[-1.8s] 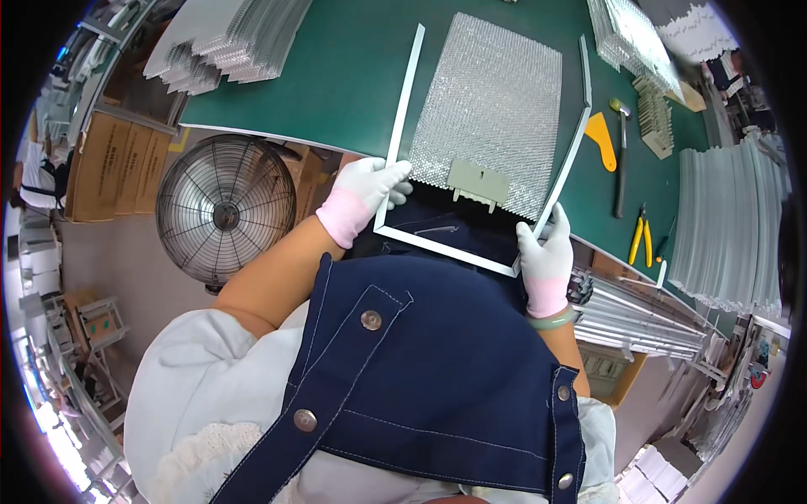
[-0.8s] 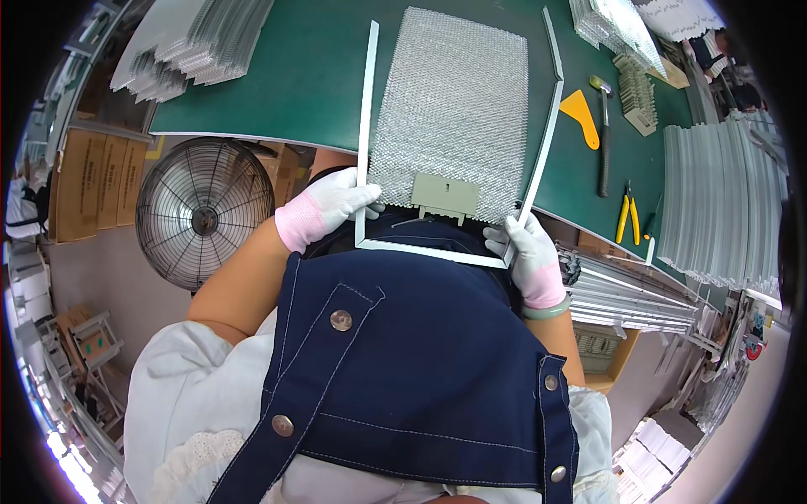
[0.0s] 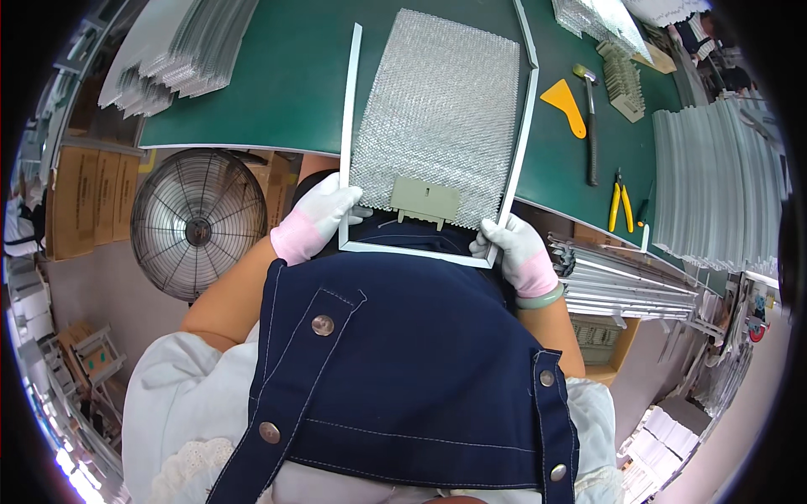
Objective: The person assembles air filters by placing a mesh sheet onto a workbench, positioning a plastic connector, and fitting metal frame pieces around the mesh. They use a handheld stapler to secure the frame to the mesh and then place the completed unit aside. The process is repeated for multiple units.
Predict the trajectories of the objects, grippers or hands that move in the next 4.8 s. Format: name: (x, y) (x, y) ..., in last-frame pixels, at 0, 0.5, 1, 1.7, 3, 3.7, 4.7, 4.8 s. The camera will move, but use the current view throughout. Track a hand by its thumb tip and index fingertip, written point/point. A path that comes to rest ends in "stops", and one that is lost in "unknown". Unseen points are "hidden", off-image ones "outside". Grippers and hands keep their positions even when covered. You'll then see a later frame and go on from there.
silver mesh sheet with plastic connector: (439, 118) (472, 101) (471, 89) (439, 106) (409, 114) (428, 120) (446, 119) (446, 119)
bent aluminium filter frame: (432, 144) (436, 144) (441, 136) (440, 134) (436, 130) (434, 130) (445, 124) (447, 123)
left hand: (358, 188)/(368, 181) (357, 191)/(366, 183) (364, 186)/(371, 177) (372, 170)/(377, 163) (373, 174)/(380, 158) (378, 173)/(385, 158) (376, 167)/(388, 161) (377, 166)/(389, 161)
right hand: (484, 220)/(483, 227) (480, 226)/(476, 224) (488, 208)/(483, 209) (497, 198)/(493, 200) (502, 199)/(496, 191) (499, 208)/(489, 211) stops

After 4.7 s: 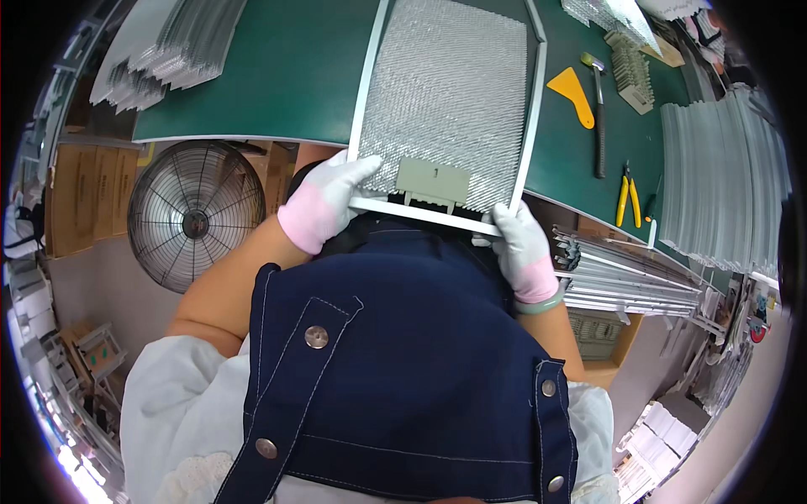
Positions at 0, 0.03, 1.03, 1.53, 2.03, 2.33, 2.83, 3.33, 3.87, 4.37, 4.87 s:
silver mesh sheet with plastic connector: (448, 101) (450, 100) (449, 98) (452, 97) (451, 96) (448, 93) (448, 98) (448, 104) (455, 107) (452, 109) (453, 118)
left hand: (374, 155)/(388, 149) (376, 154)/(388, 149) (384, 160)/(390, 151) (388, 170)/(403, 153) (383, 169)/(397, 152) (377, 165)/(390, 152) (383, 156)/(398, 160) (387, 158)/(399, 161) (402, 172)/(413, 174) (383, 153)/(400, 154) (383, 166)/(394, 174)
right hand: (497, 203)/(490, 207) (499, 202)/(493, 206) (504, 201)/(494, 201) (509, 198)/(495, 202) (500, 199)/(486, 196) (500, 190)/(489, 193) (500, 186)/(497, 189) (496, 189)/(492, 184) (509, 184)/(501, 181) (514, 188)/(503, 182) (515, 188)/(503, 192)

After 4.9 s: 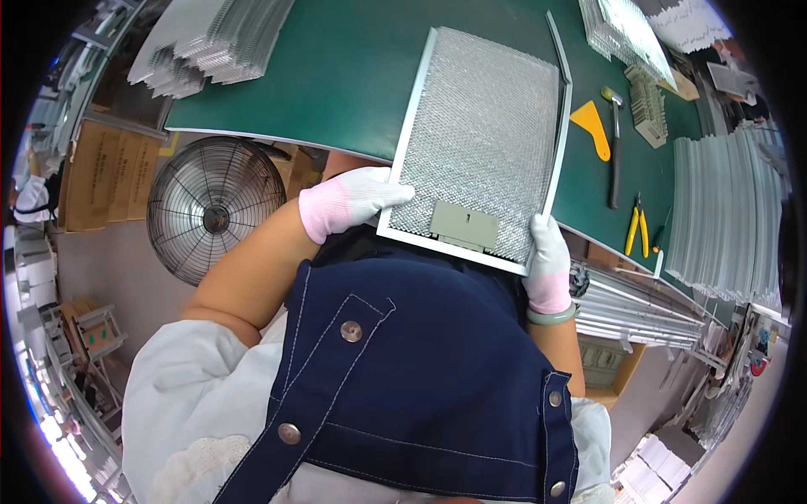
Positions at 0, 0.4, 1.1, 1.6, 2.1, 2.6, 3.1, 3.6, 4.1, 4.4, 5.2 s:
silver mesh sheet with plastic connector: (482, 144) (474, 137) (468, 128) (506, 80) (495, 80) (495, 90) (511, 125) (520, 70) (576, 61) (598, 88) (441, 105)
bent aluminium filter frame: (482, 150) (474, 143) (472, 132) (510, 85) (500, 86) (501, 95) (516, 128) (523, 74) (580, 71) (601, 95) (446, 105)
left hand: (416, 183)/(423, 191) (415, 155)/(423, 163) (405, 118)/(409, 122) (414, 93)/(418, 83) (399, 80)/(415, 60) (414, 67)/(429, 54) (449, 132)/(472, 124) (447, 14)/(458, 12) (465, 116)/(474, 101) (446, 141)/(448, 129) (468, 264)/(472, 247)
right hand: (534, 213)/(523, 216) (535, 214)/(518, 203) (529, 211)/(518, 208) (539, 221)/(538, 187) (572, 196)/(564, 184) (537, 207)/(537, 189) (626, 175)/(614, 155) (583, 136)/(582, 129) (549, 175)/(553, 149) (540, 180)/(544, 153) (601, 141)/(591, 150)

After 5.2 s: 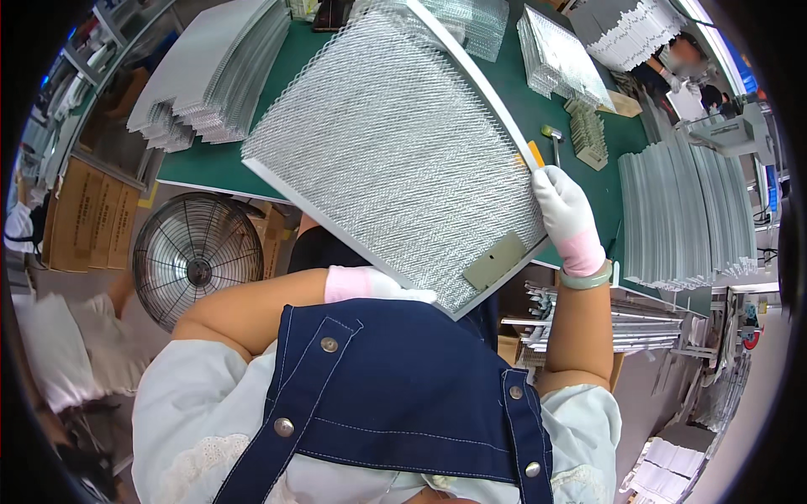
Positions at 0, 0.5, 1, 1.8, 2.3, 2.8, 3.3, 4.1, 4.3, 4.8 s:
silver mesh sheet with plastic connector: (397, 164) (398, 229) (418, 233) (435, 242) (452, 248) (442, 257) (425, 244) (412, 243) (416, 227) (415, 224)
bent aluminium filter frame: (401, 164) (401, 226) (421, 231) (437, 241) (454, 246) (444, 256) (427, 242) (414, 240) (418, 224) (417, 221)
left hand: (430, 297)/(434, 284) (449, 187)/(447, 158) (492, 202)/(483, 184) (482, 193)/(460, 179) (467, 178)/(448, 164) (453, 169)/(439, 160) (448, 178)/(430, 163) (432, 170)/(413, 152) (382, 155)/(346, 157) (390, 160)/(387, 163)
right hand: (533, 176)/(528, 185) (478, 172)/(490, 188) (505, 187)/(512, 198) (489, 190)/(502, 199) (492, 189)/(504, 193) (470, 178)/(474, 183) (477, 188)/(490, 198) (461, 181)/(481, 194) (476, 186)/(492, 199) (456, 155)/(455, 157)

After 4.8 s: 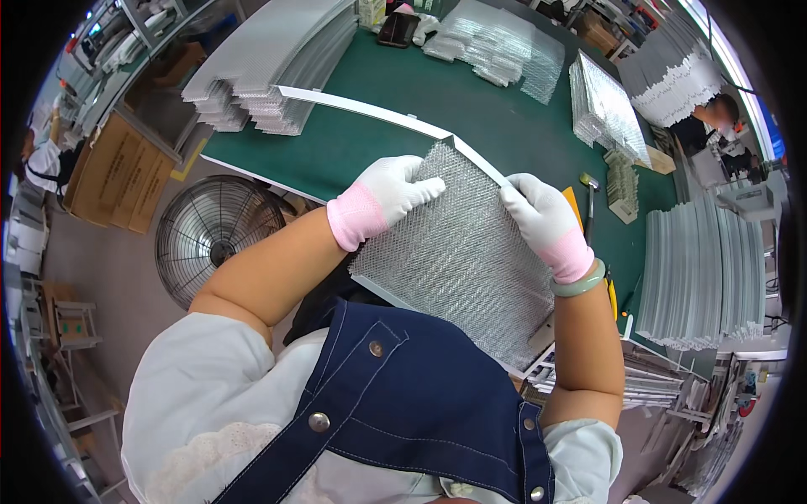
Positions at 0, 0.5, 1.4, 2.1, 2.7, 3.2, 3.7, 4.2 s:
silver mesh sheet with plastic connector: (456, 249) (472, 255) (445, 264) (441, 265) (440, 259) (438, 266) (443, 261) (442, 254)
bent aluminium filter frame: (459, 247) (475, 254) (447, 261) (443, 262) (442, 257) (440, 263) (445, 258) (444, 253)
left hand: (445, 184)/(439, 186) (428, 186)/(429, 189) (481, 189)/(472, 162) (458, 206)/(440, 194) (459, 195)/(442, 190) (457, 205)/(435, 191) (435, 176)/(424, 152) (431, 184)/(418, 188)
right hand: (506, 191)/(504, 193) (493, 194)/(490, 200) (495, 204)/(513, 217) (479, 208)/(492, 219) (467, 197)/(477, 212) (464, 203)/(484, 216) (483, 202)/(496, 218) (491, 196)/(487, 181)

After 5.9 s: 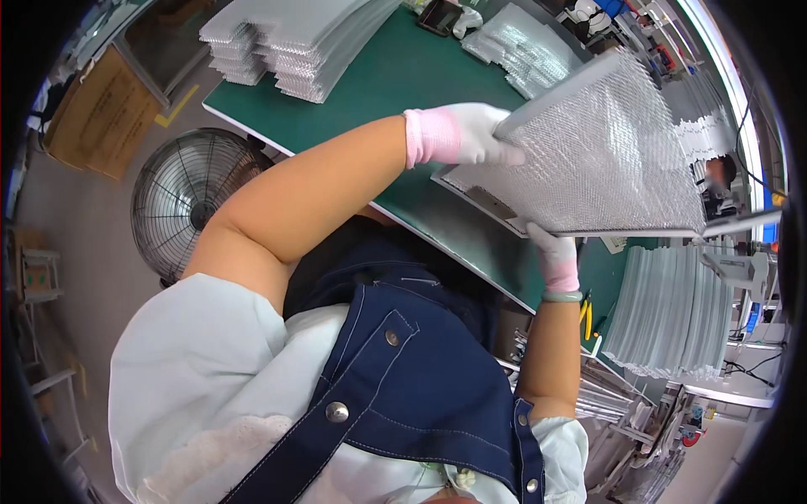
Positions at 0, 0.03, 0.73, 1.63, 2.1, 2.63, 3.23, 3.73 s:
silver mesh sheet with plastic connector: (586, 164) (592, 164) (585, 156) (574, 154) (506, 338) (585, 243) (583, 160) (593, 156)
bent aluminium filter frame: (586, 166) (592, 166) (584, 159) (573, 157) (506, 338) (585, 243) (582, 162) (592, 158)
left hand: (525, 162)/(532, 145) (518, 168)/(524, 152) (538, 134)/(544, 114) (548, 141)/(554, 128) (444, 257)/(469, 248) (481, 221)/(487, 208) (608, 108)/(600, 97) (601, 98)/(594, 85)
right hand: (532, 229)/(539, 205) (528, 229)/(535, 208) (512, 233)/(517, 218) (581, 214)/(591, 193) (510, 264)/(507, 238) (505, 257)/(511, 239) (597, 219)/(603, 194) (668, 191)/(681, 185)

